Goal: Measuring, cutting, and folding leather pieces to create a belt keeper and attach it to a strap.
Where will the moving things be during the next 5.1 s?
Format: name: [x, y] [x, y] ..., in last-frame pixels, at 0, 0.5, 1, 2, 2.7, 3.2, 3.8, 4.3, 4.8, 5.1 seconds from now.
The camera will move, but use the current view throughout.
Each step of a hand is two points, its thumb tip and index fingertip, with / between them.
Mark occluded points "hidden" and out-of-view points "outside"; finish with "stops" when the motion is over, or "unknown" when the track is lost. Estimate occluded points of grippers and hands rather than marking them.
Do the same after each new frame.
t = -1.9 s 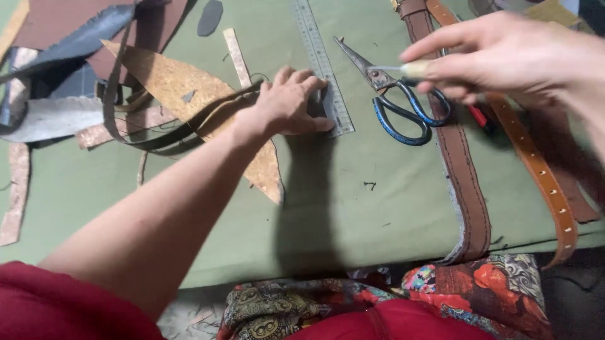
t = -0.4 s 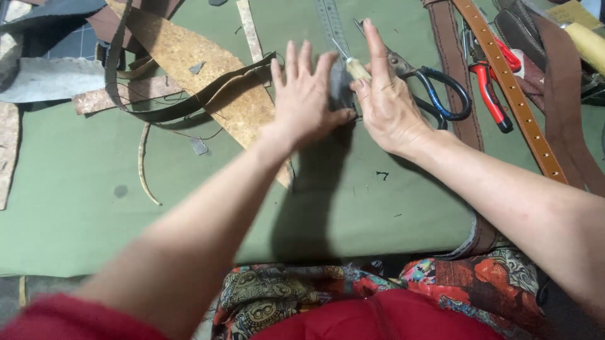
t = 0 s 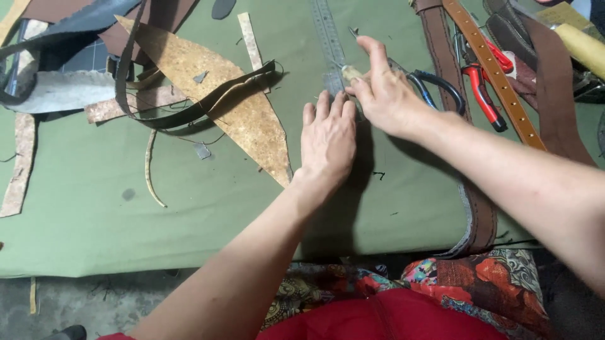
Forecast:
wooden-handled awl: [351, 75] [347, 67] [344, 68] [344, 73] [343, 67] [339, 64] [340, 63] [345, 76] [344, 63] [344, 64]
left hand: [345, 119]/[348, 106] [356, 120]/[354, 101] [359, 121]/[356, 103] [358, 123]/[354, 101] [359, 123]/[353, 107] [359, 125]/[354, 108] [358, 126]/[354, 108] [358, 127]/[352, 116] [352, 128]/[352, 121] [352, 127]/[352, 121]
right hand: [354, 72]/[355, 31] [346, 63]/[349, 59] [343, 69]/[349, 68] [343, 73]/[356, 80] [346, 72]/[355, 74] [335, 63]/[345, 62] [343, 70]/[350, 72] [348, 76]/[358, 81] [343, 60]/[350, 60] [342, 62]/[349, 64]

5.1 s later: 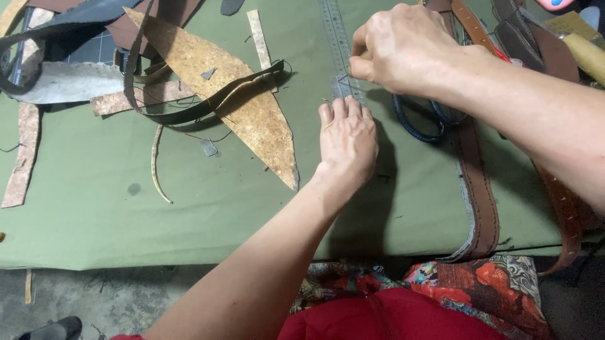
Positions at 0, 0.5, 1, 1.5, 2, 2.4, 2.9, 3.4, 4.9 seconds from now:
wooden-handled awl: [356, 64] [359, 65] [364, 64] [363, 70] [357, 64] [354, 63] [365, 78] [356, 60] [355, 58]
right hand: [355, 63]/[361, 65] [359, 72]/[366, 74] [363, 70]/[369, 74] [361, 72]/[363, 74] [358, 65]/[362, 66] [354, 62]/[359, 62] [366, 80]/[373, 84] [352, 60]/[358, 59] [355, 76]/[370, 73]

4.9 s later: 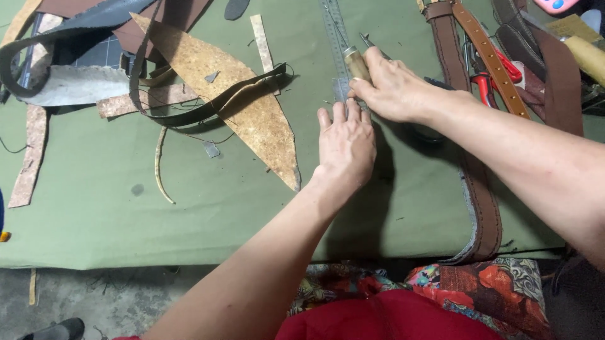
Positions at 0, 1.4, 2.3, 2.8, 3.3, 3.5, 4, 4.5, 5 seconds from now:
wooden-handled awl: [355, 62] [366, 75] [368, 84] [368, 88] [366, 76] [365, 78] [374, 105] [366, 81] [371, 101]
left hand: [363, 133]/[360, 115] [371, 164]/[369, 139] [370, 164]/[368, 136] [372, 166]/[368, 136] [370, 166]/[366, 137] [370, 165]/[367, 137] [372, 168]/[366, 125] [371, 166]/[366, 135] [372, 169]/[368, 132]
right hand: [356, 79]/[370, 77] [365, 82]/[362, 74] [369, 93]/[367, 87] [365, 95]/[366, 89] [365, 85]/[367, 79] [364, 84]/[364, 78] [375, 112]/[375, 103] [366, 88]/[366, 81] [375, 106]/[374, 104]

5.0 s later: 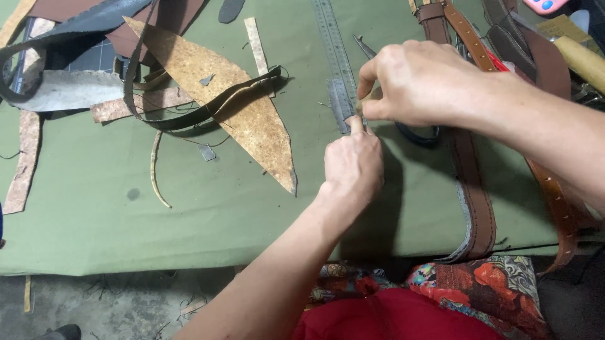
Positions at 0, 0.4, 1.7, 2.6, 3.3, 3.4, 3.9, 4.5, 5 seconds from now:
wooden-handled awl: [366, 102] [366, 98] [369, 93] [365, 106] [368, 99] [368, 102] [363, 111] [369, 103] [357, 90]
left hand: [368, 169]/[363, 133] [370, 165]/[361, 126] [369, 167]/[362, 140] [370, 158]/[362, 135] [375, 173]/[363, 132] [374, 169]/[364, 133] [373, 171]/[377, 163] [373, 169]/[370, 143] [372, 156]/[362, 130]
right hand: [369, 107]/[368, 105] [366, 107]/[369, 107] [372, 102]/[370, 97] [366, 114]/[370, 116] [368, 107]/[369, 108] [364, 109]/[368, 107] [365, 122]/[368, 121] [361, 119]/[368, 121] [357, 93]/[358, 87]

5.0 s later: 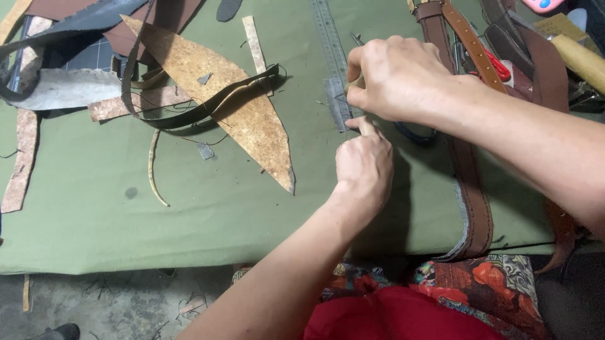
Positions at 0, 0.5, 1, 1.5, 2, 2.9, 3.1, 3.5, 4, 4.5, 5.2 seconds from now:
wooden-handled awl: [354, 88] [366, 76] [360, 78] [353, 69] [349, 70] [355, 76] [356, 80] [362, 93] [362, 93] [364, 105] [368, 81]
left hand: [370, 154]/[361, 128] [374, 160]/[360, 125] [371, 157]/[358, 123] [375, 162]/[360, 125] [376, 165]/[360, 122] [372, 163]/[361, 122] [372, 163]/[360, 120] [371, 161]/[361, 122] [376, 166]/[370, 136] [375, 169]/[377, 161] [372, 164]/[362, 126]
right hand: [355, 90]/[356, 85] [363, 78]/[366, 73] [362, 82]/[361, 79] [358, 74]/[352, 67] [347, 74]/[349, 66] [354, 83]/[356, 80] [356, 86]/[357, 83] [360, 101]/[365, 100] [362, 99]/[364, 100] [359, 115]/[368, 114] [364, 100]/[367, 102]

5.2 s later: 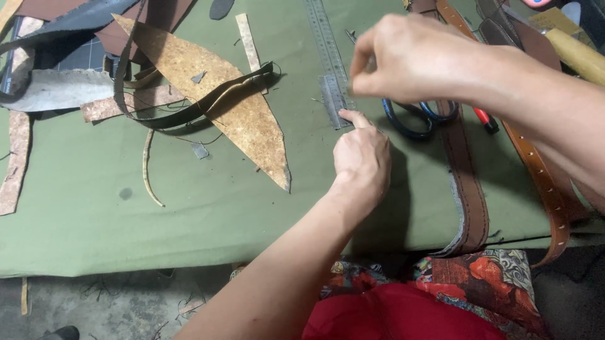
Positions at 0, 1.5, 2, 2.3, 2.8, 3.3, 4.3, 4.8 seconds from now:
wooden-handled awl: [361, 77] [357, 93] [361, 103] [365, 101] [410, 74] [399, 87] [402, 96] [455, 64]
steel ruler: [328, 52] [328, 52] [328, 52] [328, 52] [328, 52] [331, 45] [274, 40] [273, 30]
left hand: [368, 161]/[357, 124] [369, 166]/[360, 130] [371, 168]/[370, 146] [370, 165]/[362, 128] [350, 117]/[339, 113] [349, 114]/[323, 110] [335, 115]/[315, 116] [323, 102]/[317, 105]
right hand: [357, 97]/[360, 98] [348, 106]/[360, 102] [348, 114]/[364, 116] [353, 113]/[370, 115] [414, 103]/[409, 55] [403, 115]/[401, 78] [406, 123]/[404, 84] [449, 94]/[450, 53]

